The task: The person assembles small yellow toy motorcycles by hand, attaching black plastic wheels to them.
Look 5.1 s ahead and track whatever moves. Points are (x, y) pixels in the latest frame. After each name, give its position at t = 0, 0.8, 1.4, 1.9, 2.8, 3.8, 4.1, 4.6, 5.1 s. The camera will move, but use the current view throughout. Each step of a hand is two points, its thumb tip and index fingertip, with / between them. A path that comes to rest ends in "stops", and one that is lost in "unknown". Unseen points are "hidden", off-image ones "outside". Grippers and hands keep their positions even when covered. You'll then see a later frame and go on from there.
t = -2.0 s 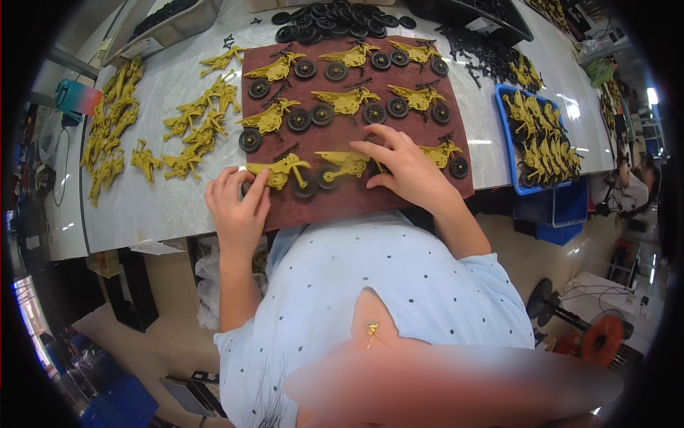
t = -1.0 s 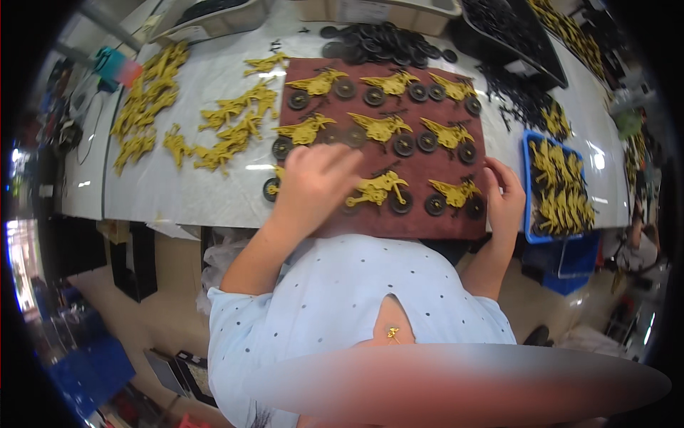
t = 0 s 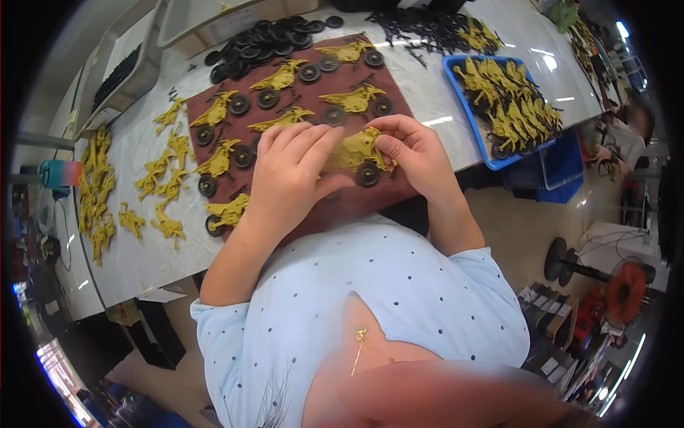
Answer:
yellow toy motorcycle: (355, 151) (388, 152) (387, 154) (390, 147) (375, 134) (364, 143) (381, 155) (383, 157) (389, 164)
left hand: (338, 172)/(342, 133) (374, 172)/(373, 146) (373, 172)/(372, 153) (373, 170)/(375, 154) (371, 141)/(370, 136) (350, 176)/(339, 171) (367, 184)/(354, 174) (369, 190)/(359, 180) (366, 191)/(368, 183)
right hand: (376, 141)/(366, 127) (395, 154)/(401, 131) (399, 159)/(401, 141) (401, 178)/(393, 157) (391, 134)/(382, 123) (376, 139)/(364, 116) (381, 156)/(370, 130) (396, 154)/(385, 135) (397, 168)/(389, 145)

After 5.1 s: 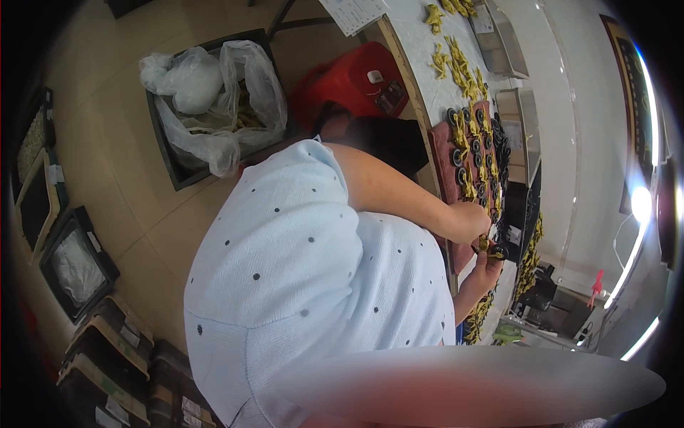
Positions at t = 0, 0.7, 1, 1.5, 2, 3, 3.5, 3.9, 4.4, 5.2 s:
yellow toy motorcycle: (460, 128) (460, 128) (460, 128) (460, 128) (460, 128) (460, 128) (460, 128) (460, 128) (460, 128) (446, 119)
yellow toy motorcycle: (466, 182) (466, 182) (466, 182) (466, 182) (466, 182) (466, 182) hidden hidden hidden (443, 187)
yellow toy motorcycle: (486, 245) (484, 243) (487, 237) (485, 236) (490, 240) (479, 210) (468, 204) (478, 211) (467, 206) (440, 187)
left hand: (469, 236)/(469, 235) (473, 244)/(469, 232) (473, 232)/(478, 227) (473, 227)/(476, 225) (473, 224)/(478, 223) (499, 208)/(506, 190) (489, 204)/(491, 197) (510, 215)/(512, 204) (481, 207)/(497, 206) (432, 116)/(459, 113)
right hand: (481, 250)/(488, 241) (479, 248)/(484, 242) (478, 244)/(485, 237) (482, 246)/(489, 238) (486, 249)/(496, 243) (494, 233)/(497, 221) (488, 219)/(487, 214) (498, 216)/(487, 214) (494, 212)/(484, 207) (455, 194)/(464, 197)

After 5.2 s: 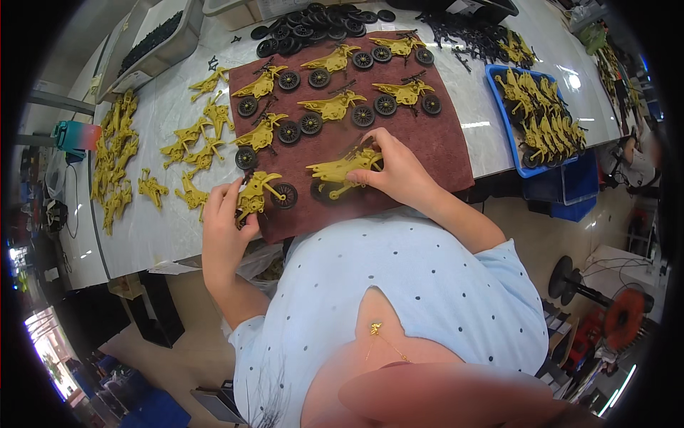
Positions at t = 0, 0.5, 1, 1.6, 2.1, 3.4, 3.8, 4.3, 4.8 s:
yellow toy motorcycle: (254, 193) (340, 178) (318, 172) (584, 85) (573, 89) (569, 92) (593, 101) stops
yellow toy motorcycle: (342, 182) (367, 170) (330, 169) (596, 100) (578, 100) (571, 101) (597, 108) stops
yellow toy motorcycle: (347, 167) (369, 156) (336, 157) (619, 117) (590, 105) (580, 102) (601, 107) stops
left hand: (253, 219)/(243, 180) (338, 197)/(344, 156) (331, 209)/(301, 148) (306, 169)/(283, 130) (299, 164)/(306, 152) stops
right hand: (352, 176)/(366, 142) (374, 145)/(362, 132) (339, 194)/(337, 146) (575, 86)/(581, 93) (570, 87)/(582, 106) (552, 87)/(556, 87) (579, 78)/(585, 73) (560, 130)/(567, 107) (553, 160)/(568, 148)

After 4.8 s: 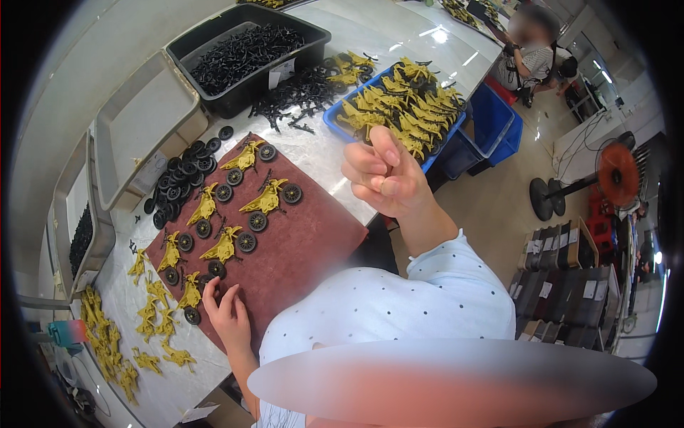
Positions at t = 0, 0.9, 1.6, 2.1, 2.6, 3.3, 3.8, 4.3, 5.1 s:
yellow plastic motorcycle body half: (177, 356) (177, 356) (183, 355) (168, 335) (171, 325) (217, 250) (263, 200) (270, 195) (269, 198)
right hand: (380, 193)/(395, 160) (329, 200)/(324, 184) (293, 210)/(282, 206) (262, 287)/(251, 285) (275, 287)/(268, 287) (259, 280)/(239, 249) (280, 187)/(272, 184) (275, 189)/(278, 172) (277, 192)/(278, 176)

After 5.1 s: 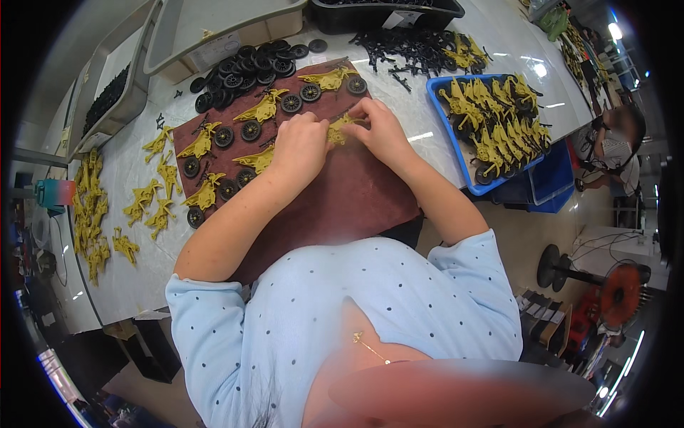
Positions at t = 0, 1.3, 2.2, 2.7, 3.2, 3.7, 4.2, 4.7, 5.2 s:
yellow toy motorcycle: (338, 132) (336, 124) (348, 159) (326, 159) (318, 183) (319, 183) (322, 196) (315, 201) (318, 207)
yellow plastic motorcycle body half: (338, 131) (336, 124) (348, 160) (326, 159) (318, 184) (319, 184) (322, 196) (315, 201) (317, 207)
left hand: (327, 145)/(325, 126) (333, 134)/(327, 128) (332, 172)/(332, 156) (316, 175)/(302, 131) (310, 198)/(306, 172) (297, 197)/(297, 168) (310, 217)/(304, 195) (305, 226)/(292, 203) (308, 230)/(296, 207)
right hand: (345, 128)/(354, 113) (350, 122)/(342, 118) (355, 162)/(347, 143) (352, 160)/(343, 133) (343, 187)/(334, 162) (339, 168)/(326, 165) (337, 165)/(333, 194) (344, 230)/(339, 177) (335, 221)/(339, 193)

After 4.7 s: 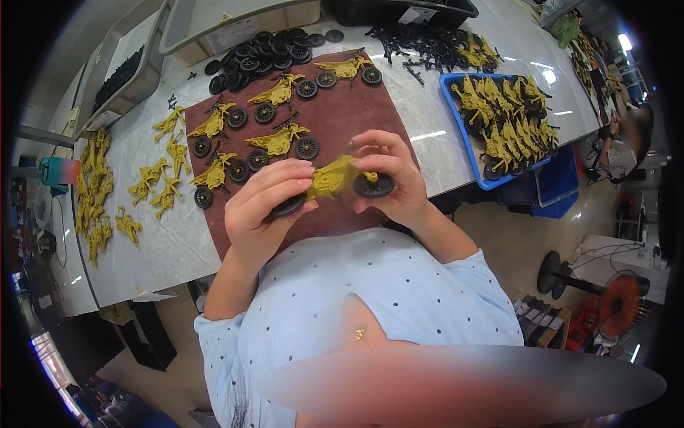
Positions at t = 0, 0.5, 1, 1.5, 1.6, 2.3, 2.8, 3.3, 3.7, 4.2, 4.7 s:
yellow toy motorcycle: (330, 180) (332, 186) (322, 184) (330, 179) (329, 184) (321, 202) (320, 204) (325, 219) (322, 210) (331, 214) (332, 203)
yellow plastic motorcycle body half: (330, 180) (332, 186) (322, 184) (330, 179) (329, 184) (321, 202) (320, 204) (325, 219) (322, 210) (331, 214) (332, 203)
left hand: (319, 205)/(308, 179) (320, 210)/(311, 184) (310, 211)/(301, 195) (314, 218)/(316, 195) (323, 227)/(309, 174) (306, 216)/(307, 188) (312, 218)/(308, 190) (301, 217)/(309, 197) (325, 228)/(315, 193) (332, 229)/(328, 203) (330, 223)/(322, 176)
right hand: (357, 212)/(355, 158) (349, 202)/(355, 173) (347, 185)/(357, 127) (346, 184)/(337, 157) (342, 193)/(338, 157) (350, 201)/(347, 182) (355, 201)/(351, 189) (360, 214)/(361, 206) (344, 213)/(348, 188) (339, 228)/(336, 197) (348, 191)/(343, 179)

